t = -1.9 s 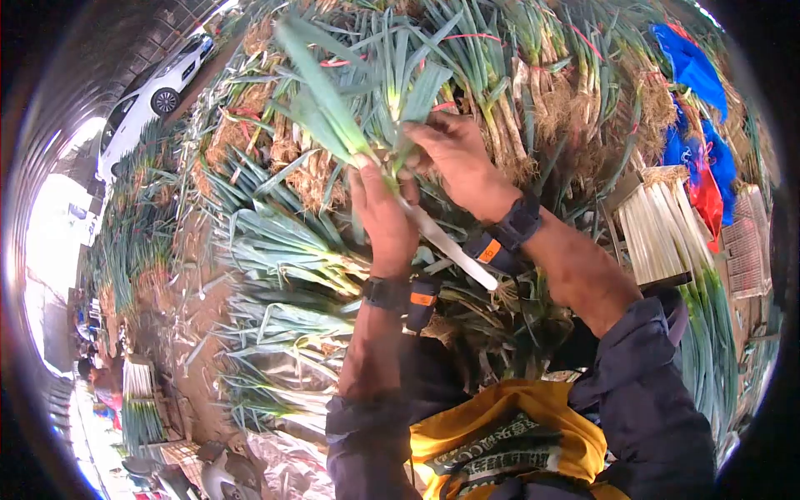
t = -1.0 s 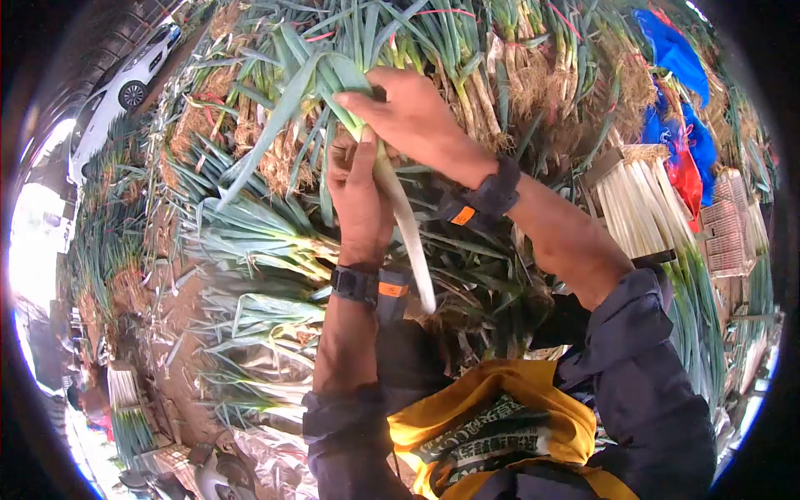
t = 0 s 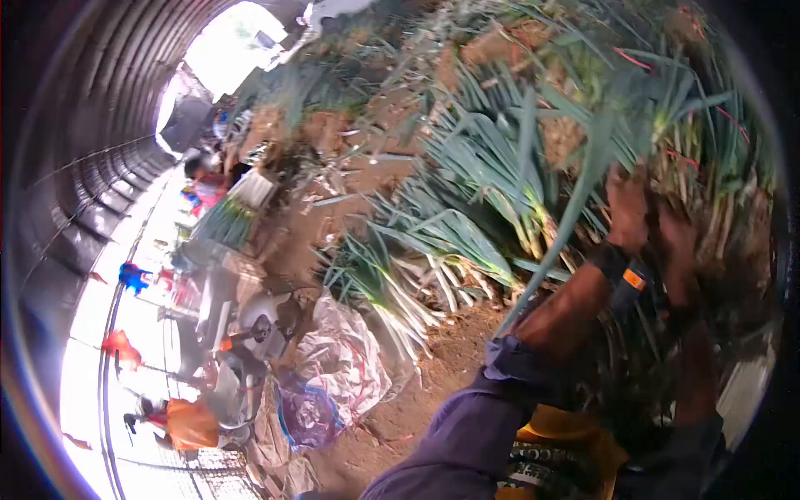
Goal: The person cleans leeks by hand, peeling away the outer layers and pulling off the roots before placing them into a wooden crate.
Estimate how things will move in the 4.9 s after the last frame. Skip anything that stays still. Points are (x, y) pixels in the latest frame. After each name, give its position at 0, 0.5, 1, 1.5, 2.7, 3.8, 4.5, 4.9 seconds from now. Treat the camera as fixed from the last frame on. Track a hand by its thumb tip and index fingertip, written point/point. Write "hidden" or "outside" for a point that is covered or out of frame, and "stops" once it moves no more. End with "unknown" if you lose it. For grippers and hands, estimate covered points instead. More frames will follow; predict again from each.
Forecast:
slender leek with straight white stalk: (631, 162) (642, 191) (611, 177) (625, 178) (645, 175) (618, 173) (639, 185) (657, 206)
left hand: (640, 163)/(636, 151) (614, 139)/(637, 154) (576, 130)/(597, 140) (593, 132)/(609, 141) (645, 152)/(640, 129) (595, 127)/(605, 130) (625, 135)/(619, 134) (628, 152)/(636, 163)
right hand: (653, 220)/(653, 197) (673, 228)/(673, 206) (714, 255)/(723, 230) (661, 254)/(666, 227) (650, 200)/(658, 189) (704, 272)/(709, 258) (654, 284)/(661, 275) (684, 256)/(673, 244)

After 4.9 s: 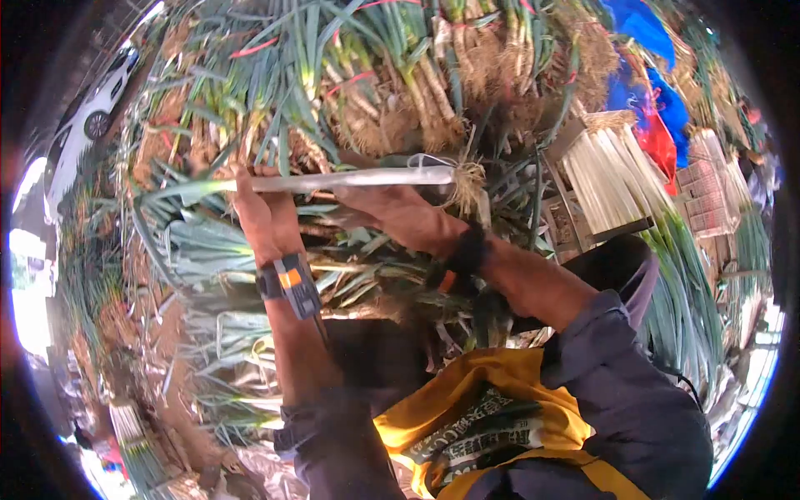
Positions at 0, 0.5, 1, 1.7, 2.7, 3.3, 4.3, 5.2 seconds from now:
slender leek with straight white stalk: (288, 184) (399, 122) (572, 159) (655, 194) hidden hidden hidden hidden
thick leek with curved stalk and bushy roots: hidden hidden hidden hidden hidden hidden (415, 134) (379, 163)
left hand: (233, 168)/(249, 167) (319, 126)/(332, 123) (462, 117)/(469, 116) (472, 163)/(475, 163) (408, 162)/(428, 167) (344, 142)/(362, 142) (342, 159)/(352, 152) (343, 114)/(348, 98)
right hand: (345, 196)/(333, 193) (383, 119)/(378, 114) (753, 109)/(752, 111) (649, 208)/(653, 209) (340, 171)/(350, 169) (314, 161)/(324, 156) (452, 163)/(445, 158) (524, 273)/(518, 250)

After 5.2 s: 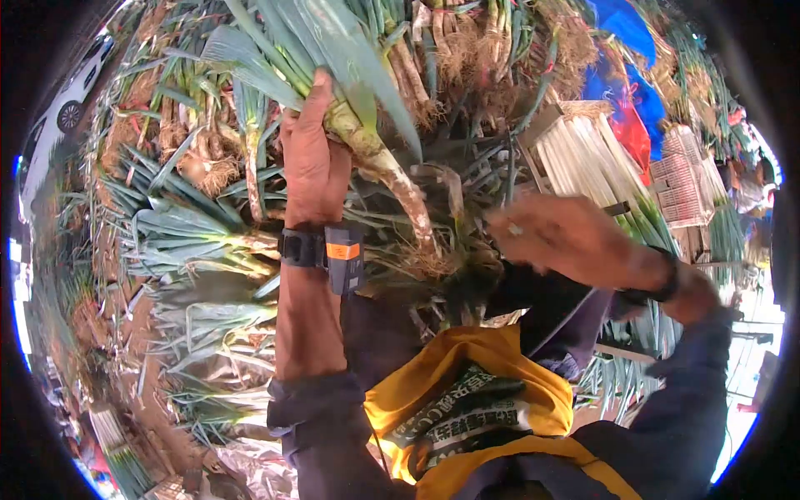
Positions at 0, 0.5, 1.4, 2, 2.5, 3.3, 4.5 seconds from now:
thick leek with curved stalk and bushy roots: (356, 135) (365, 147) (295, 157) (226, 176) (234, 179) (255, 202) (206, 194)
outer leek leaf with long pale sheath: hidden hidden (404, 159) hidden hidden (487, 243) (443, 177)
left hand: (323, 83)/(327, 69) (325, 89)/(337, 76) (265, 124)/(277, 114) (186, 154)/(200, 144) (188, 157)/(210, 152) (236, 193)/(220, 197) (146, 193)/(166, 192)
right hand: (511, 248)/(503, 224) (396, 147)/(387, 124) (421, 218)/(406, 186) (325, 225)/(312, 184) (292, 211)/(281, 193) (460, 265)/(437, 242) (455, 191)/(438, 168)

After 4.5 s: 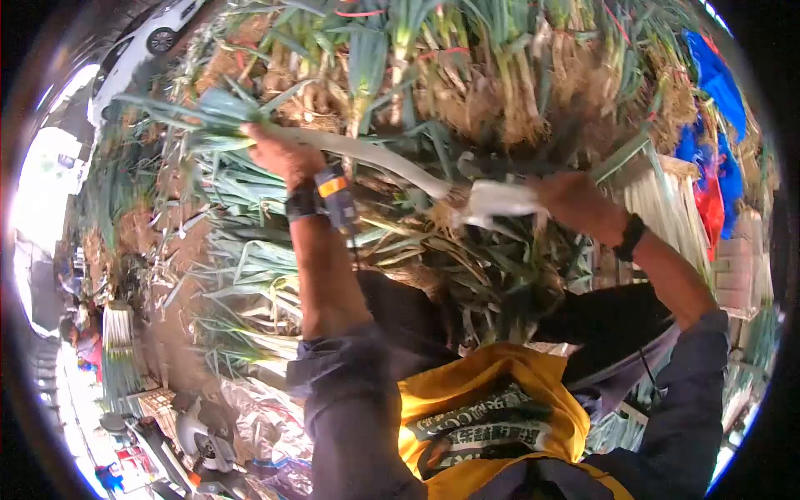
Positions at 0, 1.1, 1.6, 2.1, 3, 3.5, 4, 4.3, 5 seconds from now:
thick leek with curved stalk and bushy roots: (312, 140) (321, 169) (292, 133) (303, 107) (377, 102) (372, 118) (375, 114) (403, 109) (369, 116)
green leek leaf: hidden hidden hidden hidden hidden (388, 60) (615, 185) stops
left hand: (251, 121)/(270, 127) (255, 171)/(279, 166) (230, 135)/(246, 121) (241, 107)/(287, 76) (333, 62)/(351, 49) (330, 77)/(335, 75) (350, 74)/(349, 66) (386, 80)/(388, 63) (343, 78)/(344, 74)
right hand: (552, 210)/(542, 184) (345, 258)/(349, 251) (457, 272)/(443, 256) (359, 110)/(349, 95) (381, 83)/(376, 76) (391, 104)/(400, 92) (445, 169)/(442, 132) (414, 137)/(411, 100) (412, 174)/(405, 162)

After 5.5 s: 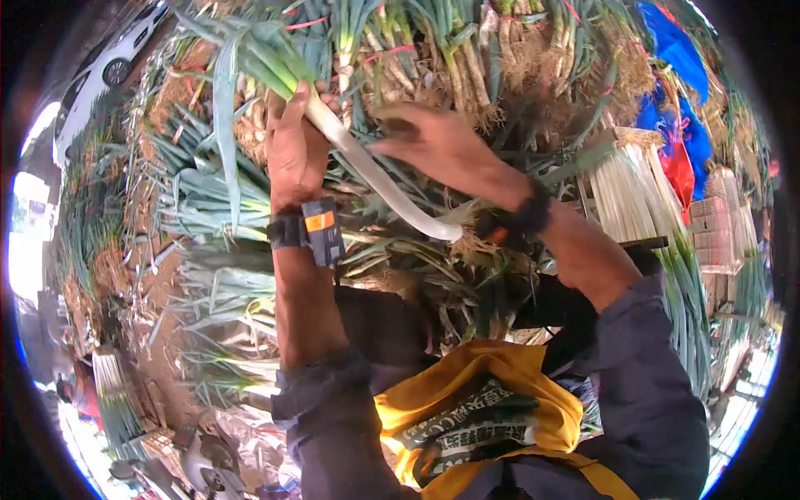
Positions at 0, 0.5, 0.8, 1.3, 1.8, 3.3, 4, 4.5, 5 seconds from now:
thick leek with curved stalk and bushy roots: (329, 125) (326, 129) (297, 143) (285, 158) (274, 163) (290, 154) (310, 117) (322, 121) (327, 120)
left hand: (302, 86)/(302, 76) (303, 82)/(300, 76) (266, 96)/(268, 90) (232, 116)/(236, 104) (215, 126)/(223, 116) (261, 155)/(247, 156) (248, 87)/(272, 81) (270, 85)/(279, 84) (280, 83)/(288, 86)
right hand: (382, 152)/(389, 137) (364, 169)/(363, 154) (431, 229)/(425, 212) (471, 261)/(466, 244) (469, 268)/(464, 259) (521, 269)/(505, 257) (396, 165)/(406, 153) (398, 189)/(392, 168) (389, 161)/(397, 145)

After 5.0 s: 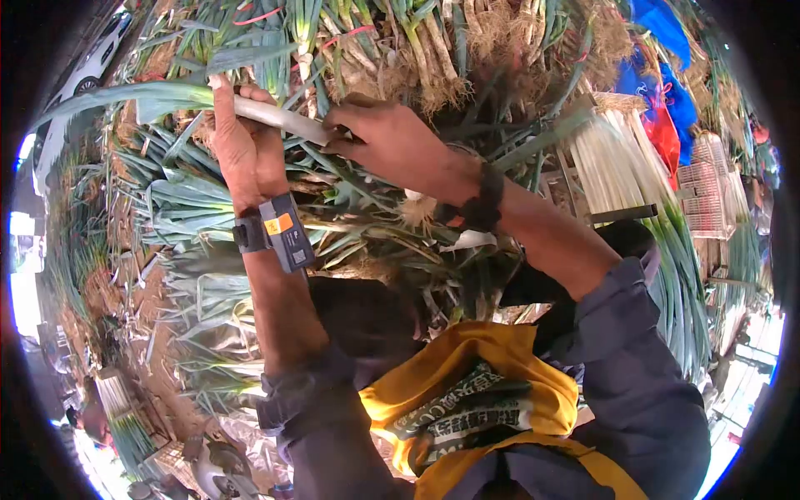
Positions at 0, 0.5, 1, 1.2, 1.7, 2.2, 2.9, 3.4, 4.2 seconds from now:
thick leek with curved stalk and bushy roots: (269, 115) (272, 120) (249, 136) (251, 131) (244, 140) (249, 157) (249, 143) (435, 72) (674, 200)
left hand: (218, 85)/(229, 86) (218, 86)/(224, 93) (184, 114)/(194, 121) (183, 112)/(193, 121) (177, 125)/(196, 118) (186, 158)/(202, 154) (179, 159)/(192, 150) (366, 64)/(373, 61) (502, 154)/(492, 139)
right hand: (337, 149)/(345, 131) (360, 182)/(354, 163) (422, 249)/(411, 239) (390, 151)/(382, 133) (364, 160)/(365, 144) (467, 41)/(449, 29) (359, 160)/(357, 165) (406, 80)/(395, 64) (675, 213)/(678, 212)

